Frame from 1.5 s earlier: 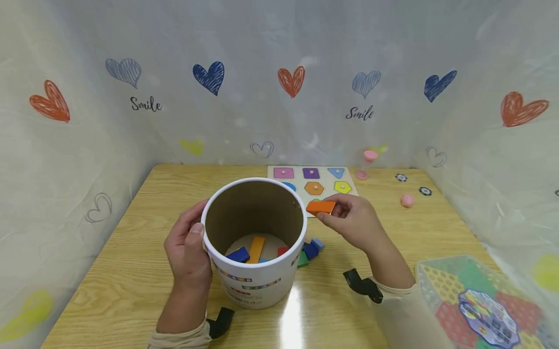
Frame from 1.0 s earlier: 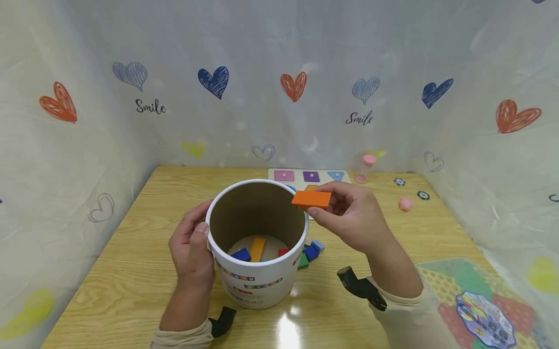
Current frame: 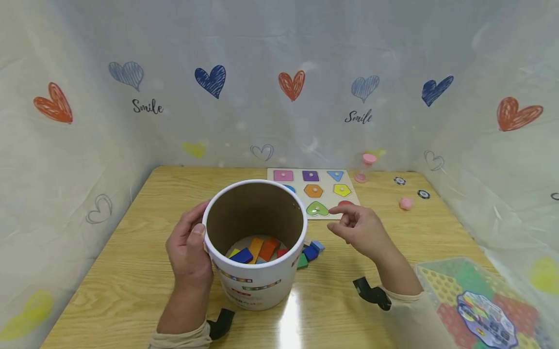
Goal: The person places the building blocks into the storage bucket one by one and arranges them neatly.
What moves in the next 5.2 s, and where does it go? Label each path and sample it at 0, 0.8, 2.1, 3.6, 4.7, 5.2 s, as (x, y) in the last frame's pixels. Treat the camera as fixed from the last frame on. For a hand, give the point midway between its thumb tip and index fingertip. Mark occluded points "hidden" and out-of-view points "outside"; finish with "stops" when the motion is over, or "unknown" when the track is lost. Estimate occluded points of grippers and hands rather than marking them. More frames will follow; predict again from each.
light blue block: (318, 245) (318, 244) (301, 209) (277, 252) stops
dark blue square block: (310, 252) (310, 252) (310, 252) (310, 252) (312, 252) (315, 236)
right hand: (327, 221) (315, 247) (300, 215) (309, 249) (310, 255) (314, 240)

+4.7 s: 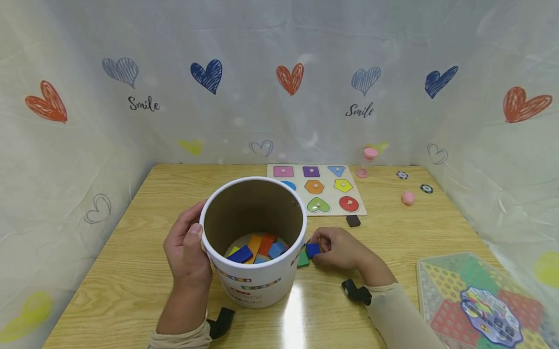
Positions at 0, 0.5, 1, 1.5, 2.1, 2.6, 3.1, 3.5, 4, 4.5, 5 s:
dark blue square block: (313, 250) (315, 234) (321, 227) (300, 211) (242, 239) stops
green square block: (303, 259) (303, 259) (303, 259) (303, 259) (303, 259) (303, 259) (303, 259) (310, 249) (325, 205) (288, 202) (260, 251)
right hand: (311, 253) (314, 238) (323, 230) (303, 216) (311, 221) (297, 255) (299, 264) (307, 253) (322, 212) (284, 208) (312, 200)

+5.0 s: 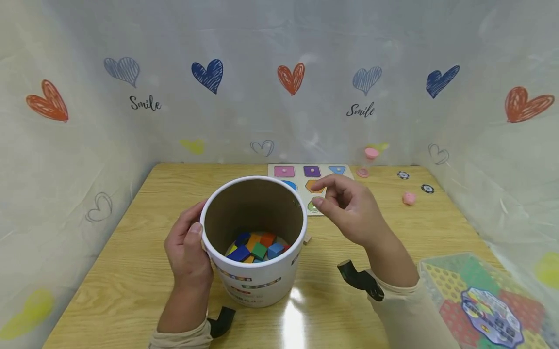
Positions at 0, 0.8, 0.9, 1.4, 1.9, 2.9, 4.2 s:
left hand: (199, 214) (192, 201) (184, 186) (206, 167) (210, 172) (214, 177) (231, 189)
right hand: (313, 198) (340, 182) (341, 183) (324, 204) (293, 233) (289, 229) (312, 195)

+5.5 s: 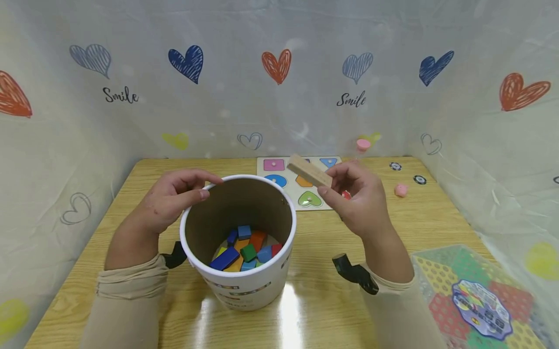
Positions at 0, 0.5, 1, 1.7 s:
long plain wooden block: (310, 172) (263, 207) (259, 258) (259, 258)
left hand: (211, 189) (210, 189) (211, 187) (166, 170)
right hand: (321, 186) (281, 218) (302, 195) (327, 189)

